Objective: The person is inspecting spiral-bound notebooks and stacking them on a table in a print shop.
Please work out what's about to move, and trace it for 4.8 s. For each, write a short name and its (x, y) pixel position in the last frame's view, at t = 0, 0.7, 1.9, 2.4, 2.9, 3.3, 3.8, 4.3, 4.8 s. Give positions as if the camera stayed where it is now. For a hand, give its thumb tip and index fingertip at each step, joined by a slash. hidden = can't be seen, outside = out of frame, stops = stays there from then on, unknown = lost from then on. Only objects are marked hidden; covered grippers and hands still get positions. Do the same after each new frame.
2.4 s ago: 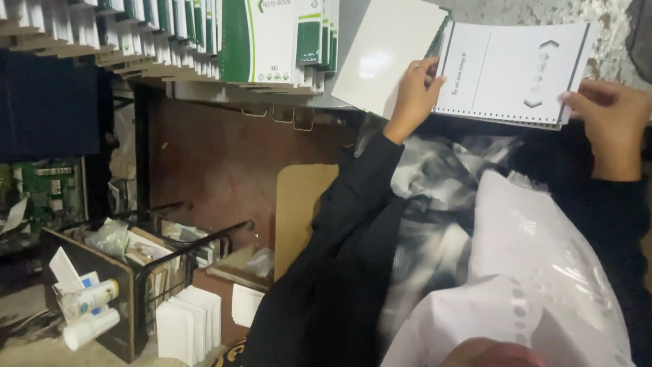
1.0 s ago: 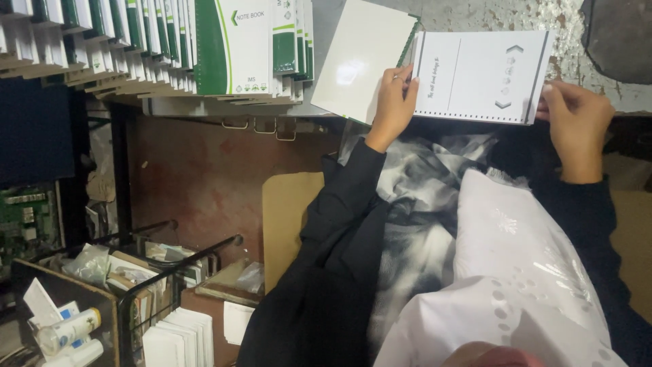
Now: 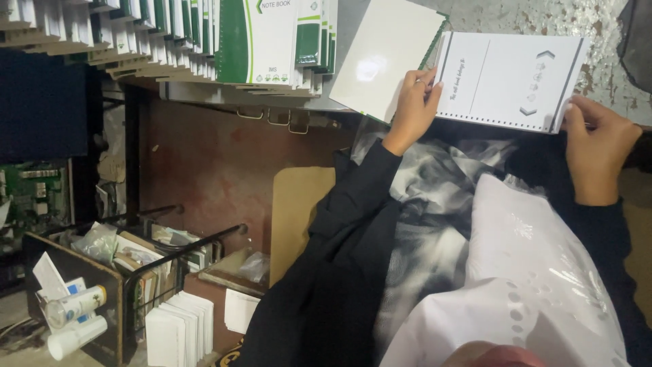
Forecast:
green and white notebook front cover: (387, 57) (380, 44) (522, 69) (511, 76) (512, 78) (512, 77) (510, 79) (508, 78) (510, 106)
left hand: (440, 85)/(434, 70) (365, 108)/(368, 78) (438, 84)/(438, 59) (438, 90)/(436, 67) (439, 89)/(436, 67) (437, 89)/(436, 67) (430, 95)/(427, 72) (441, 112)/(449, 123) (427, 124)/(433, 123)
right hand: (575, 108)/(574, 97) (559, 110)/(547, 102) (583, 81)/(608, 55) (569, 84)/(594, 55) (567, 86)/(594, 58) (567, 86)/(596, 58) (593, 116)/(620, 96) (555, 124)/(581, 128) (550, 159)/(575, 158)

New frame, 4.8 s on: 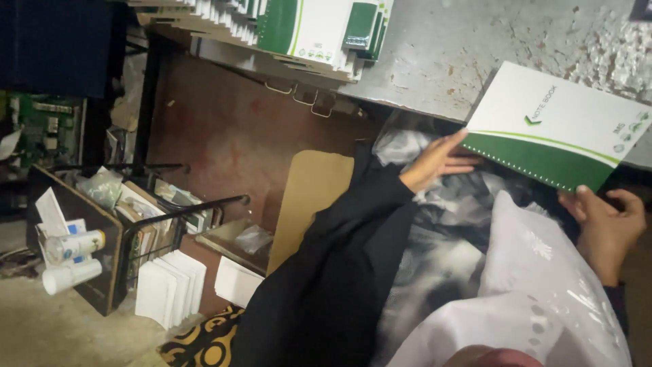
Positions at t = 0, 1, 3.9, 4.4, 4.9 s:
green and white notebook front cover: (555, 127) (554, 118) outside stops
green and white notebook front cover: hidden hidden (393, 116) (444, 118) (435, 70)
plain white punched back cover: hidden hidden hidden outside (626, 74)
left hand: (465, 132)/(468, 131) (467, 101)/(476, 81) (368, 129)/(361, 94) (397, 142)/(396, 122) (413, 119)/(405, 111)
right hand: (584, 190)/(612, 193) (623, 137)/(619, 129) (429, 91)/(392, 84) outside outside

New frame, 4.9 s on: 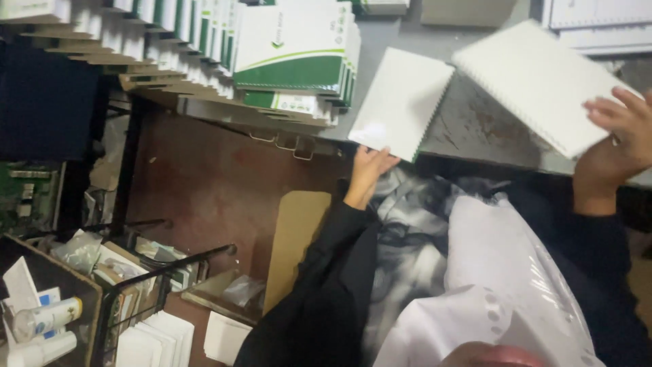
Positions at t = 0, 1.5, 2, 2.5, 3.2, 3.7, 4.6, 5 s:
plain white punched back cover: (545, 87) (534, 145) (572, 141) (572, 141) (572, 141) (572, 141) hidden hidden
block of punched white pages: hidden hidden hidden (458, 147) (469, 175) (520, 128) (505, 128) (504, 126)
left hand: (388, 148)/(380, 142) (456, 168)/(460, 146) (448, 153)/(454, 139) (410, 166)/(412, 155) (419, 184)/(421, 168) (447, 137)/(446, 119) (448, 137)/(439, 115) (437, 142)/(430, 162)

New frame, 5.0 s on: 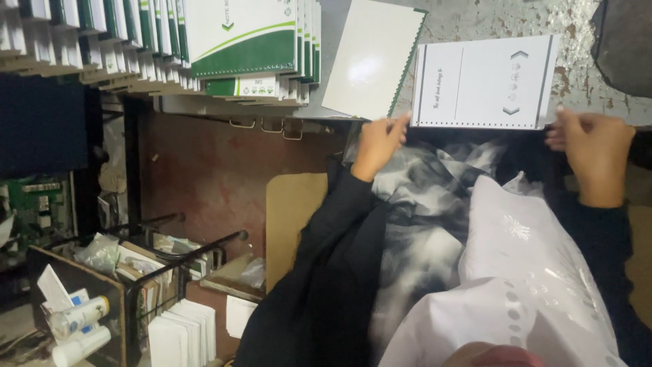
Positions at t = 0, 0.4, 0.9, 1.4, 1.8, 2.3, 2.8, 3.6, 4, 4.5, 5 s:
block of punched white pages: (484, 83) (485, 89) (476, 119) (477, 109) (484, 77) (483, 75) (481, 75) (479, 75) (476, 73) stops
left hand: (408, 112)/(406, 134) (419, 120)/(424, 124) (418, 134)/(423, 128) (417, 118)/(409, 111) (431, 102)/(412, 77) (421, 121)/(413, 93) (421, 121)/(412, 96) (420, 119)/(413, 98) (417, 120)/(416, 104) stops
right hand: (557, 108)/(550, 129) (532, 130)/(532, 138) (532, 144)/(535, 132) (544, 132)/(545, 119) (523, 129)/(554, 83) (519, 123)/(545, 103) (520, 122)/(544, 107) (520, 122)/(543, 110) (517, 121)/(530, 107) (519, 120)/(526, 108) (518, 119)/(524, 109)

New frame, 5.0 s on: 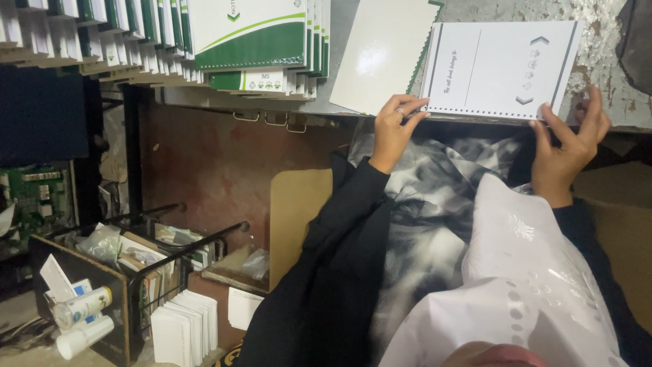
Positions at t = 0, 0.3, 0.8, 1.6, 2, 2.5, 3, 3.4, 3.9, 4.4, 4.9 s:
green and white notebook front cover: (384, 54) (385, 54) (375, 90) (470, 113) (509, 57) (510, 60) (510, 60) (510, 61) (509, 63) (500, 66) (484, 99)
left hand: (427, 113)/(427, 99) (416, 129)/(394, 80) (346, 154)/(352, 130) (392, 127)/(383, 103) (428, 82)/(420, 57) (432, 82)/(431, 61) (433, 83)/(430, 61) (430, 83)/(429, 62) (417, 88)/(423, 71) (411, 100)/(414, 80) (399, 130)/(399, 108)
right hand: (535, 115)/(542, 105) (529, 115)/(562, 95) (529, 117)/(603, 94) (547, 116)/(560, 100) (570, 63)/(594, 43) (561, 70)/(590, 43) (563, 72)/(589, 43) (559, 71)/(590, 43) (584, 86)/(646, 68) (576, 104)/(640, 89) (555, 134)/(617, 121)

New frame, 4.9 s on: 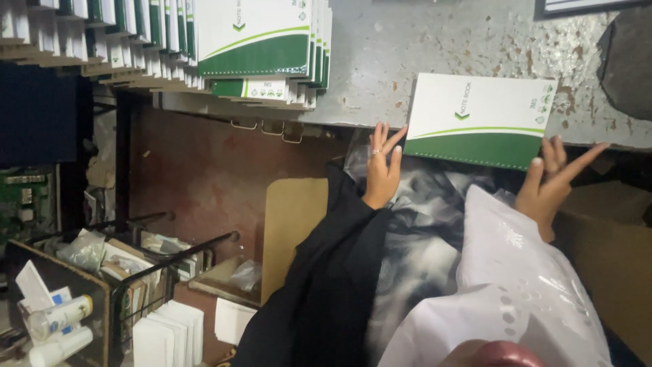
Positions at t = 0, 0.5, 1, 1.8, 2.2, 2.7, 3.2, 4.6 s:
green and white notebook front cover: (479, 120) (483, 118) (480, 141) (498, 102) (446, 148) (414, 155) (278, 62) (237, 41)
left hand: (396, 147)/(397, 125) (413, 135)/(418, 132) (413, 158)/(410, 141) (409, 116)/(406, 95) (380, 150)/(385, 128) (354, 157)/(361, 137) (204, 104)/(247, 82) (207, 91)/(209, 88)
right hand: (545, 156)/(602, 146) (533, 147)/(557, 146) (524, 168)/(542, 140) (531, 133)/(561, 146) (553, 105)/(490, 134) (434, 141)/(420, 135) (318, 63)/(303, 48) (291, 78)/(275, 54)

